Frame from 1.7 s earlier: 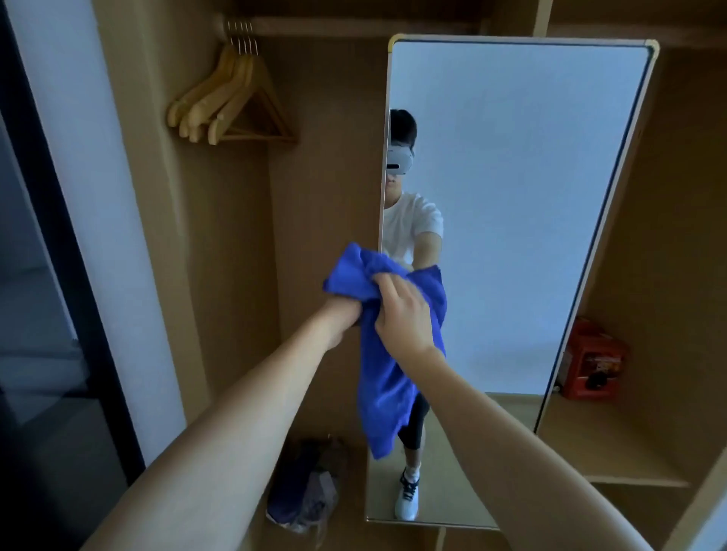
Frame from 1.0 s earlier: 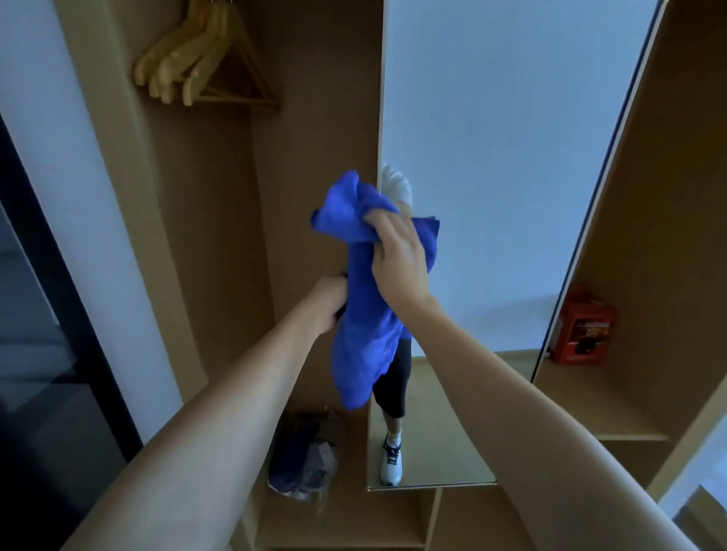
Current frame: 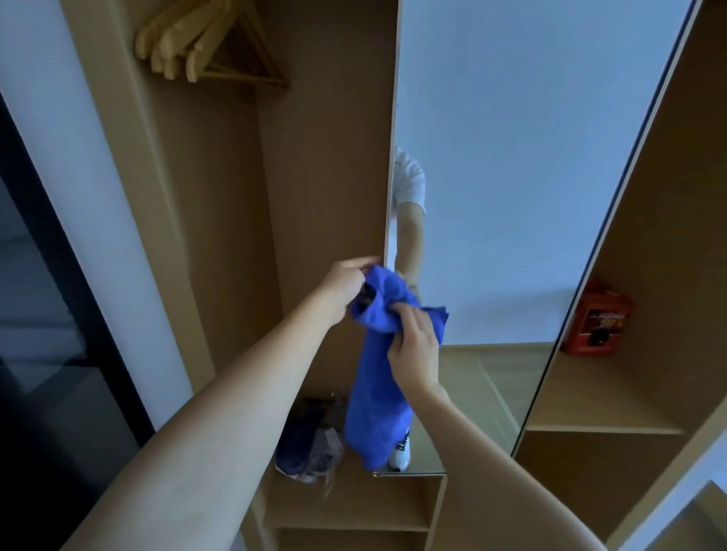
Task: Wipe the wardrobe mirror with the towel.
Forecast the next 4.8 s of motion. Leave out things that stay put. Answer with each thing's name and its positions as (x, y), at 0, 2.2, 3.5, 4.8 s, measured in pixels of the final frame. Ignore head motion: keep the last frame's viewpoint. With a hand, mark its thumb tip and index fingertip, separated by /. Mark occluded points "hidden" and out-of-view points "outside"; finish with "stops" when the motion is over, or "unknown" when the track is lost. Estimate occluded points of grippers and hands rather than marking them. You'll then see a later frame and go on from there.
blue towel: (379, 366) (367, 402) (374, 425) (419, 432)
left hand: (360, 287)/(380, 269) (366, 357)/(376, 356) (372, 392)/(382, 394) (363, 407)/(374, 408)
right hand: (402, 334)/(391, 313) (391, 380)/(390, 364) (387, 417)/(391, 400) (394, 414)/(402, 403)

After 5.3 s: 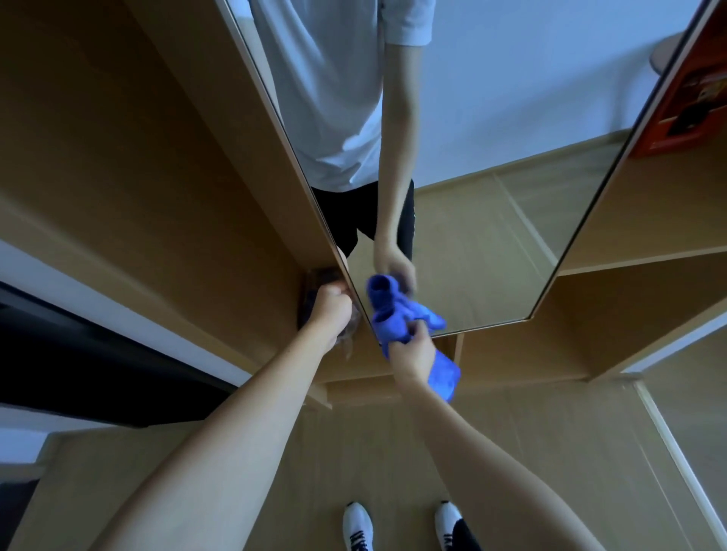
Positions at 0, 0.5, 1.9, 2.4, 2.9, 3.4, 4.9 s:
blue towel: (418, 347) (394, 353) (434, 364) (435, 362) (460, 353) (467, 354) (543, 303)
left hand: (348, 301)/(365, 294) (351, 311)/(364, 304) (362, 329)/(366, 310) (361, 334)/(366, 313) (365, 332)/(369, 317) (365, 330)/(362, 313) (338, 281)/(332, 259)
right hand: (396, 346)/(399, 334) (401, 344)/(403, 340) (413, 358)/(414, 350) (443, 343)/(442, 340) (486, 330)/(484, 333) (495, 331)/(495, 329) (572, 248)/(572, 244)

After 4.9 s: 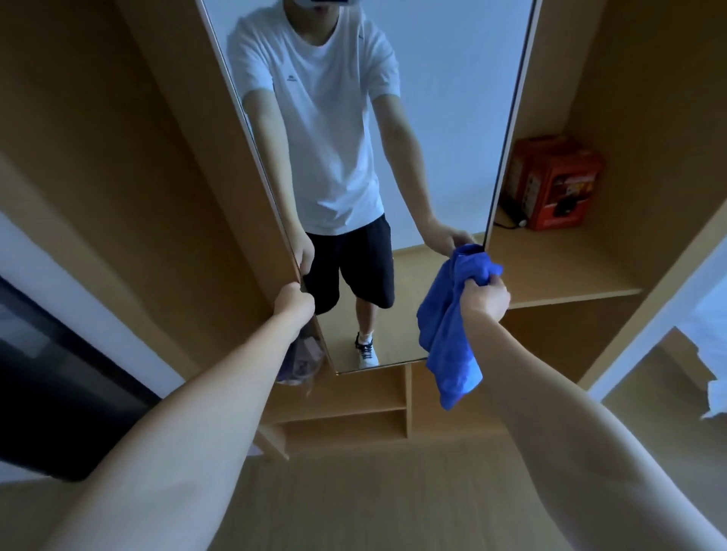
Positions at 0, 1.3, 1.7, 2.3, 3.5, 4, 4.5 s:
blue towel: (457, 325) (511, 64) outside outside outside (213, 134) (357, 224)
left hand: (299, 298)/(297, 284) outside outside outside outside (174, 60)/(196, 80) (292, 191)/(312, 204)
right hand: (473, 282)/(475, 281) outside outside outside outside outside (374, 122)/(387, 124)

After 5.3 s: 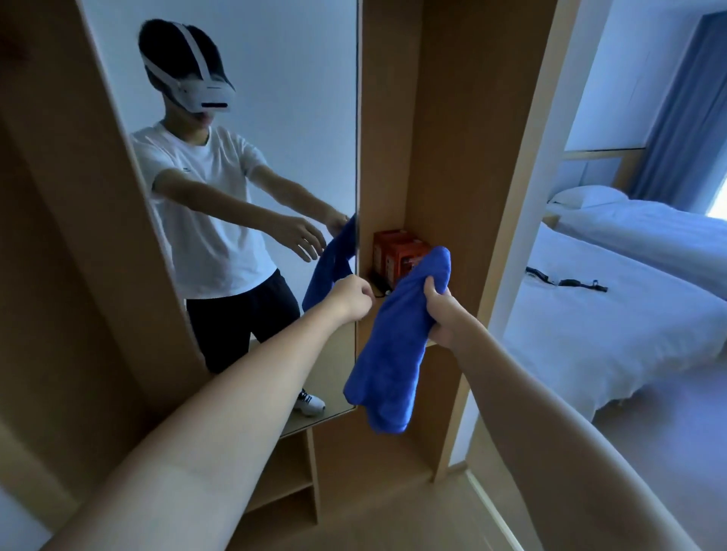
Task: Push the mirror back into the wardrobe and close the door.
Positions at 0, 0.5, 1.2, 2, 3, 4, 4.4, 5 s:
blue towel: (398, 341) (451, 334) (428, 235) (422, 311) (423, 319) (427, 326) (429, 328) (428, 336)
left hand: (361, 299)/(376, 306) (411, 292)/(419, 297) (399, 228)/(399, 234) (403, 288)/(405, 295) (391, 290)/(398, 292) (396, 297)/(404, 296) (394, 297)/(400, 298) (388, 301)/(397, 301)
right hand: (424, 276)/(417, 284) (447, 294)/(454, 282) (434, 200)/(438, 201) (436, 313)/(448, 312) (419, 311)/(435, 299) (423, 314)/(428, 301) (440, 312)/(440, 312) (416, 326)/(408, 304)

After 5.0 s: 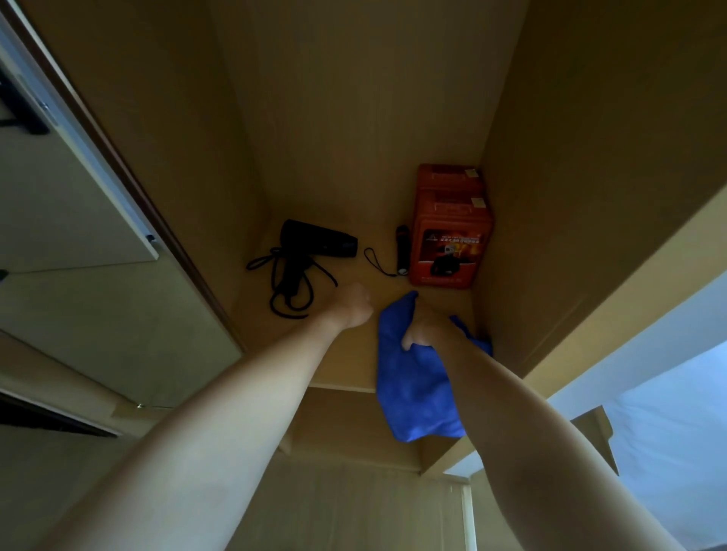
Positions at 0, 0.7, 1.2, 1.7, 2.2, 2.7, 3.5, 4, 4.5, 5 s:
blue towel: (420, 370) (396, 203) (387, 314) (389, 318) (385, 323) (357, 338) (384, 346) (395, 347) (389, 349) (386, 352)
left hand: (357, 303)/(363, 313) (330, 237)/(330, 246) (334, 292)/(337, 304) (336, 305)/(336, 308) (336, 300)/(342, 310) (306, 249)/(313, 258) (325, 307)/(330, 318) (313, 297)/(316, 305) (309, 293)/(316, 301) (324, 302)/(328, 312)
right hand: (405, 349)/(419, 303) (393, 224)/(411, 187) (410, 328)/(411, 331) (371, 348)/(360, 344) (431, 309)/(426, 284) (325, 331)/(349, 292) (369, 348)/(377, 309) (342, 316)/(363, 322) (324, 335)/(319, 324) (419, 343)/(439, 323)

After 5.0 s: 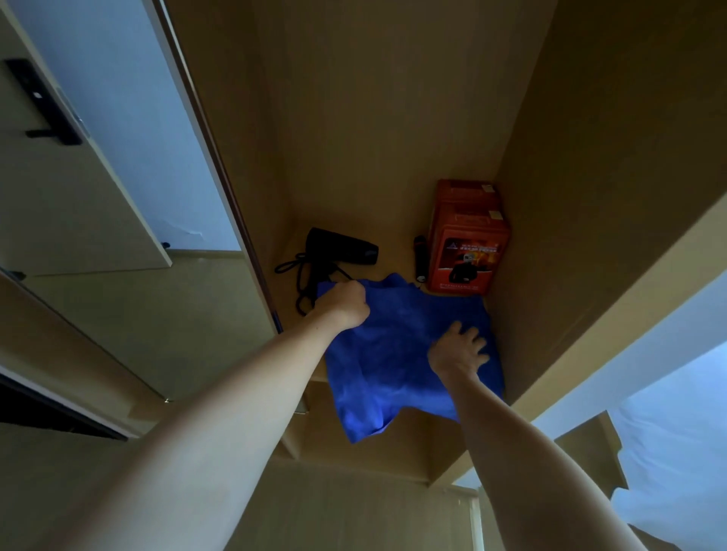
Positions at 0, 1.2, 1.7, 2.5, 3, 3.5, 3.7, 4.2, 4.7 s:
blue towel: (407, 352) (401, 328) (405, 279) (411, 334) (404, 338) (397, 342) (402, 350) (407, 355) (417, 356)
left hand: (353, 301)/(358, 311) (348, 277)/(356, 288) (338, 261)/(339, 274) (356, 295)/(360, 306) (345, 293)/(351, 301) (362, 297)/(368, 306) (375, 295)/(379, 309) (395, 290)/(401, 300) (375, 279)/(380, 290)
right hand: (439, 344)/(458, 326) (435, 248)/(439, 232) (386, 319)/(375, 290) (396, 353)/(409, 342) (386, 338)/(395, 327) (423, 338)/(426, 322) (428, 330)/(435, 331) (454, 323)/(451, 318) (445, 334)/(421, 323)

